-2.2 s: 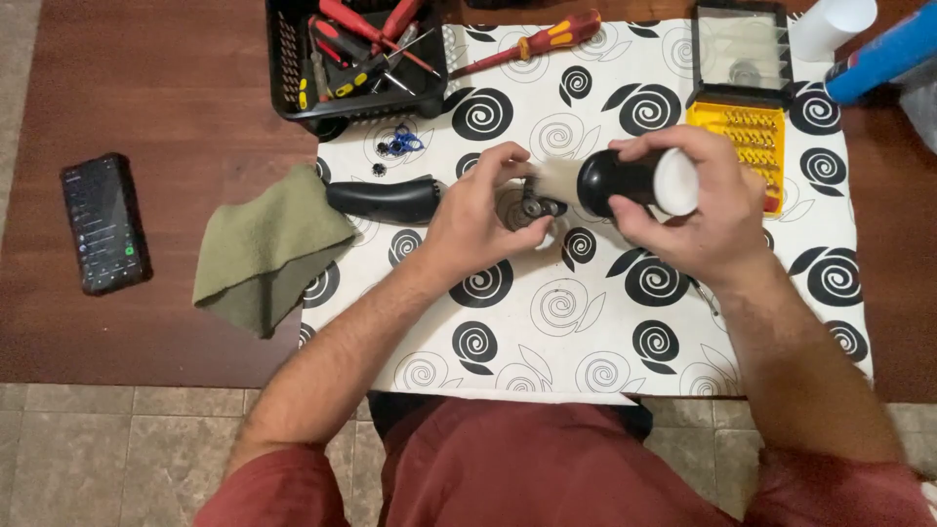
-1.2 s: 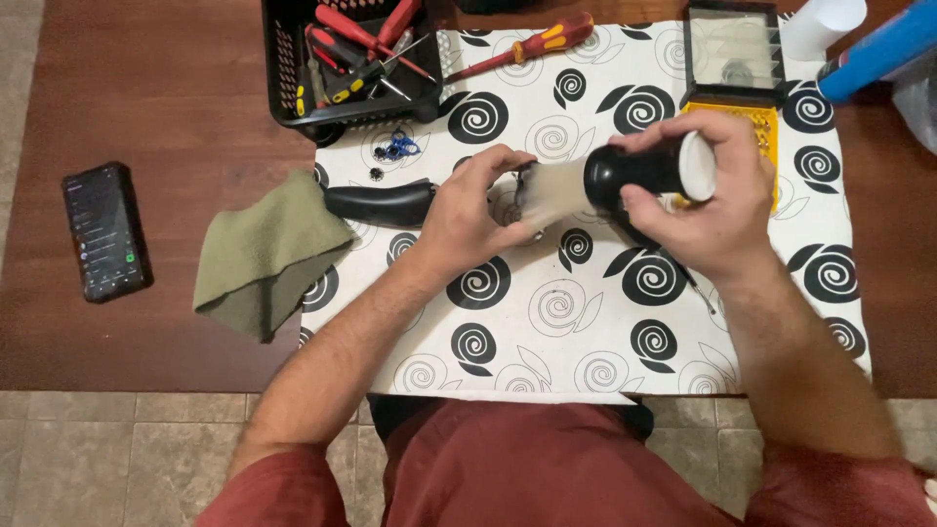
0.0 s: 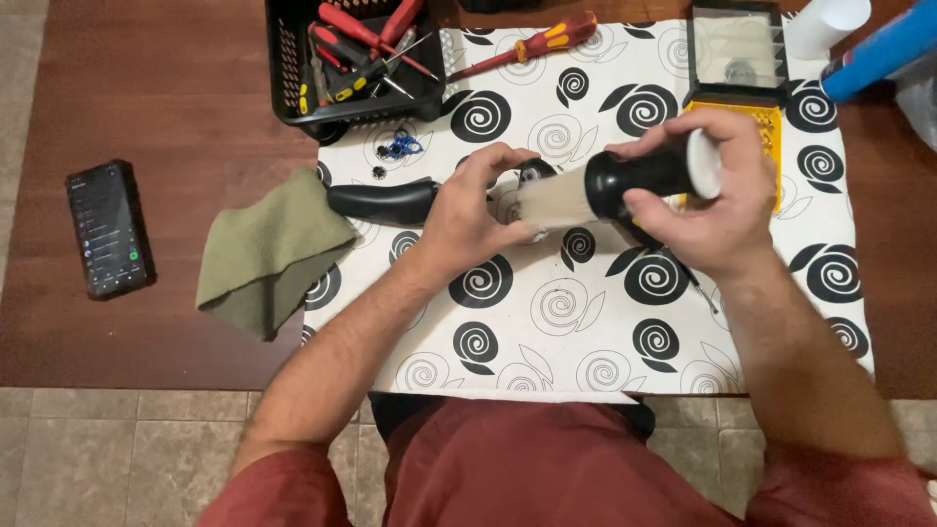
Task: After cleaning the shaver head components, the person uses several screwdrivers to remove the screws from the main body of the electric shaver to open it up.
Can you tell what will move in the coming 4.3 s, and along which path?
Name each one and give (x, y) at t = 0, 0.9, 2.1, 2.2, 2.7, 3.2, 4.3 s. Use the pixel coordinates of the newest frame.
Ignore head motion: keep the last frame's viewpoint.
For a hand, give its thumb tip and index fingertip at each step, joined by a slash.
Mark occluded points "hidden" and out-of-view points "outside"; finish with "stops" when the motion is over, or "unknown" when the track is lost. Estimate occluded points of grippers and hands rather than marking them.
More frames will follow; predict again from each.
black-handled brush with white bristles: (621, 181) (676, 141) (625, 171) (631, 177) (623, 178) (618, 174) (602, 184)
left hand: (541, 230)/(520, 156) (541, 206)/(514, 144) (544, 219)/(521, 162) (545, 220)/(522, 159) (541, 218)/(534, 159) (540, 215)/(531, 163) (537, 211)/(523, 154)
right hand: (626, 187)/(675, 132) (677, 152)/(757, 104) (621, 183)/(678, 129) (632, 187)/(695, 126) (621, 188)/(684, 131) (614, 179)/(672, 132) (594, 214)/(643, 167)

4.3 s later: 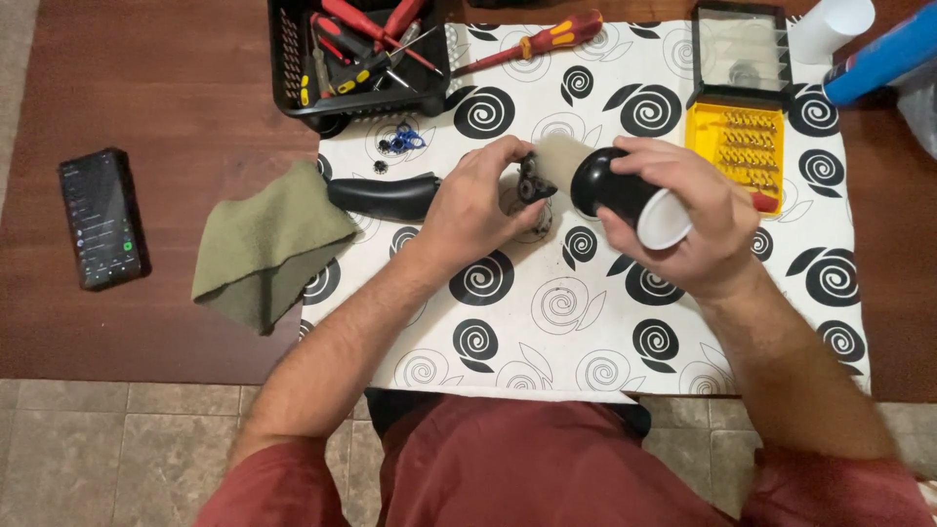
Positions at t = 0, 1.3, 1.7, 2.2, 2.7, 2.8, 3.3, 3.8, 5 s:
black-handled brush with white bristles: (609, 183) (702, 146) (627, 185) (653, 167) (665, 183) (643, 189) (660, 162) (629, 189) (656, 151)
three-disc rotary shaver head: (533, 179) (534, 169) (530, 180) (536, 179) (533, 187) (534, 195) (536, 203) (529, 196) (537, 194)
left hand: (539, 209)/(527, 152) (541, 198)/(504, 144) (547, 212)/(513, 153) (539, 205)/(521, 156) (520, 165)/(550, 178) (529, 173)/(561, 197) (534, 171)/(563, 207) (536, 172)/(558, 208) (526, 164)/(559, 189)
right hand: (600, 213)/(651, 166) (706, 150)/(795, 107) (631, 200)/(690, 140) (658, 176)/(729, 125) (681, 200)/(753, 132) (653, 196)/(714, 139) (657, 172)/(719, 124) (637, 197)/(691, 139) (654, 153)/(724, 111)

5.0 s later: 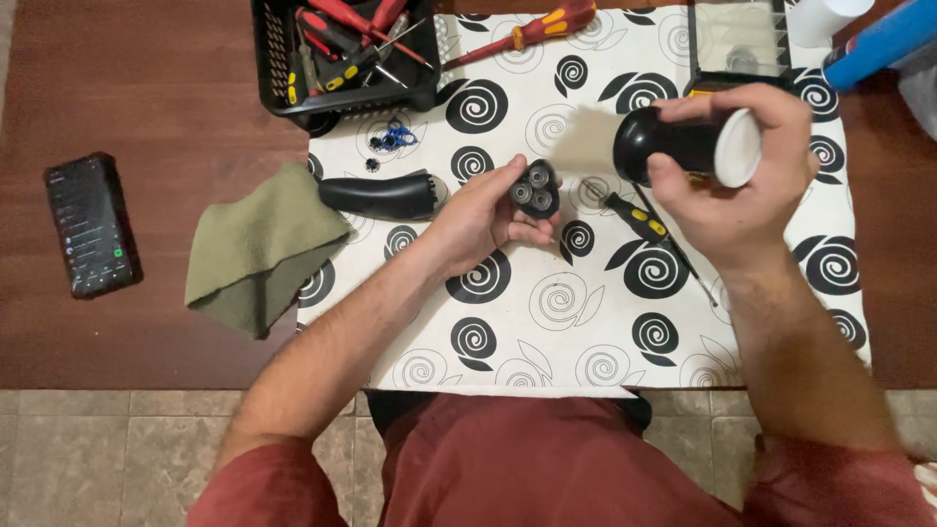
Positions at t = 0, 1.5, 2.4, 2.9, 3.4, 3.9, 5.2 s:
black-handled brush with white bristles: (656, 146) (702, 121) (717, 128) (628, 170) (663, 132) (676, 129) (778, 42)
three-disc rotary shaver head: (534, 190) (538, 177) (534, 162) (527, 169) (543, 174) (525, 168) (388, 129)
left hand: (522, 160)/(557, 185) (522, 160)/(544, 170) (537, 188)/(525, 134) (531, 200)/(532, 143) (543, 199)/(534, 147) (537, 188)/(531, 157) (377, 113)/(383, 102)
right hand: (653, 148)/(725, 104) (711, 123)/(792, 77) (745, 122)/(820, 69) (631, 175)/(696, 124) (688, 128)/(750, 86) (732, 125)/(742, 91) (844, 58)/(802, 26)

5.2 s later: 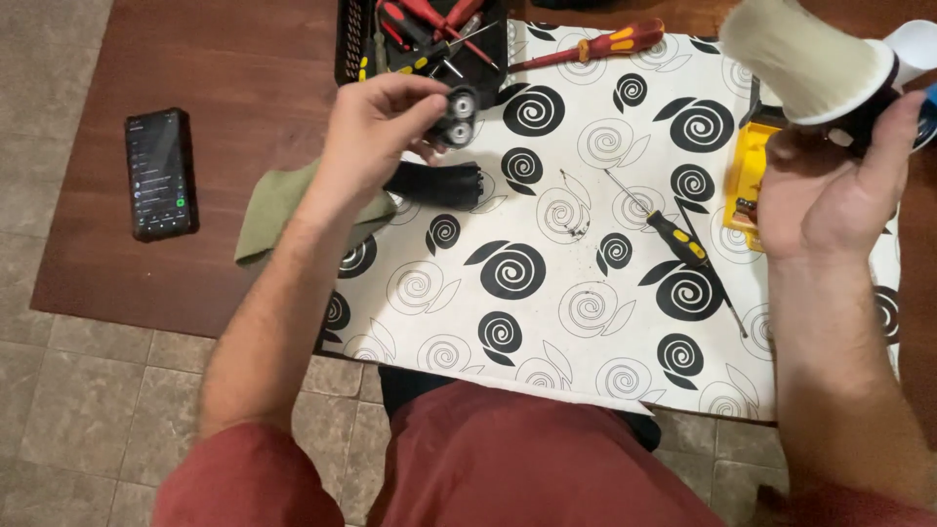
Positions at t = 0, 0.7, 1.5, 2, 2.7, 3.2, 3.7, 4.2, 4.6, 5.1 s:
black-handled brush with white bristles: (846, 81) (822, 94) (848, 106) (802, 171) (712, 162) (695, 151) (741, 159) (701, 161) (721, 154) (705, 177)
three-disc rotary shaver head: (457, 117) (421, 145) stops
black electric shaver body: (432, 183) (432, 183) (507, 172) (561, 176) (555, 183) (555, 178) (560, 174) (550, 177) stops
left hand: (444, 102)/(449, 93) (409, 135)/(408, 129) (518, 214)/(523, 153) (562, 222)/(571, 151) (562, 220)/(572, 162) (558, 216)/(567, 158) (554, 213)/(567, 149) (546, 212)/(562, 151) (548, 215)/(568, 156) (552, 216)/(570, 160)
right hand: (913, 102)/(872, 68) (891, 108)/(856, 91) (910, 120)/(914, 78) (902, 169)/(877, 131) (748, 154)/(785, 133) (707, 145)/(768, 123) (783, 154)/(820, 131) (715, 162)/(781, 137) (730, 152)/(801, 126) (739, 167)/(779, 141)

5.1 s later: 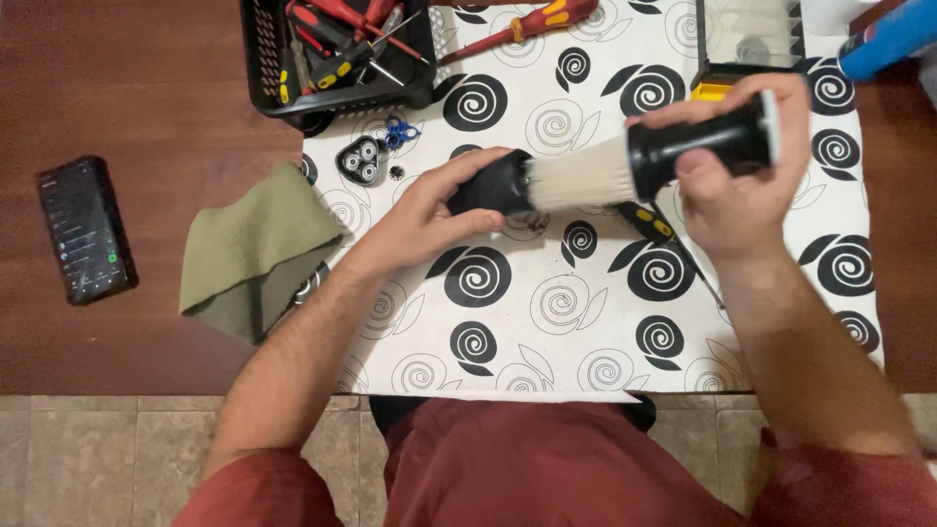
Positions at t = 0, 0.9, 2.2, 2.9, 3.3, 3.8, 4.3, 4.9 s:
black-handled brush with white bristles: (653, 158) (646, 175) (644, 157) (678, 157) (660, 161) (657, 166) (653, 90) (637, 99)
black electric shaver body: (490, 186) (502, 193) (491, 190) (481, 177) (480, 184) (486, 190) (441, 187) (418, 215)
left hand: (502, 218)/(513, 155) (506, 227)/(515, 168) (507, 218)/(513, 158) (473, 207)/(485, 140) (481, 212)/(497, 148) (487, 216)/(503, 154) (459, 216)/(463, 160) (647, 287)/(690, 227)
right hand: (686, 144)/(724, 110) (642, 186)/(721, 136) (657, 167)/(728, 119) (728, 165)/(766, 119) (696, 174)/(751, 123) (678, 177)/(750, 121) (639, 112)/(703, 56) (633, 114)/(668, 58)

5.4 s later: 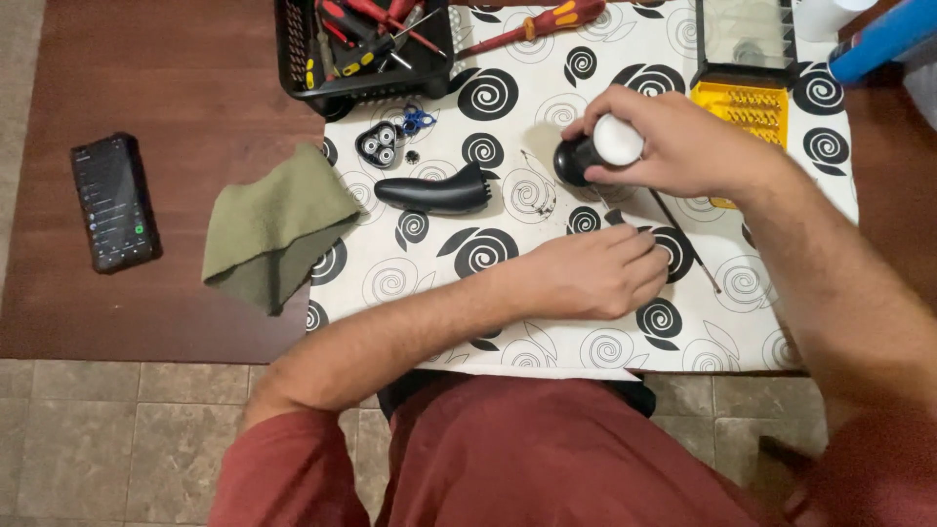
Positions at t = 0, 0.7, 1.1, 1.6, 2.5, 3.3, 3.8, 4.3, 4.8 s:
black-handled brush with white bristles: (586, 155) (598, 146) (622, 208) (630, 202) (570, 256) (675, 193) (672, 93) (673, 71) (586, 169)
black and yellow screwdriver: (620, 222) (614, 320) (594, 331) (606, 293) (626, 349) (606, 305) (595, 244) (589, 236) (581, 257)
left hand: (670, 288)/(650, 272) (643, 433)/(655, 417) (617, 442)/(635, 429) (623, 395)/(636, 385) (628, 458)/(644, 444) (619, 405)/(631, 392) (611, 318)/(620, 316) (600, 306)/(610, 301) (591, 333)/(598, 329)
right hand: (589, 177)/(581, 132) (609, 166)/(616, 112) (637, 226)/(611, 184) (642, 223)/(641, 182) (596, 273)/(585, 245) (697, 213)/(682, 174) (680, 120)/(683, 81) (667, 113)/(680, 73) (614, 192)/(596, 154)

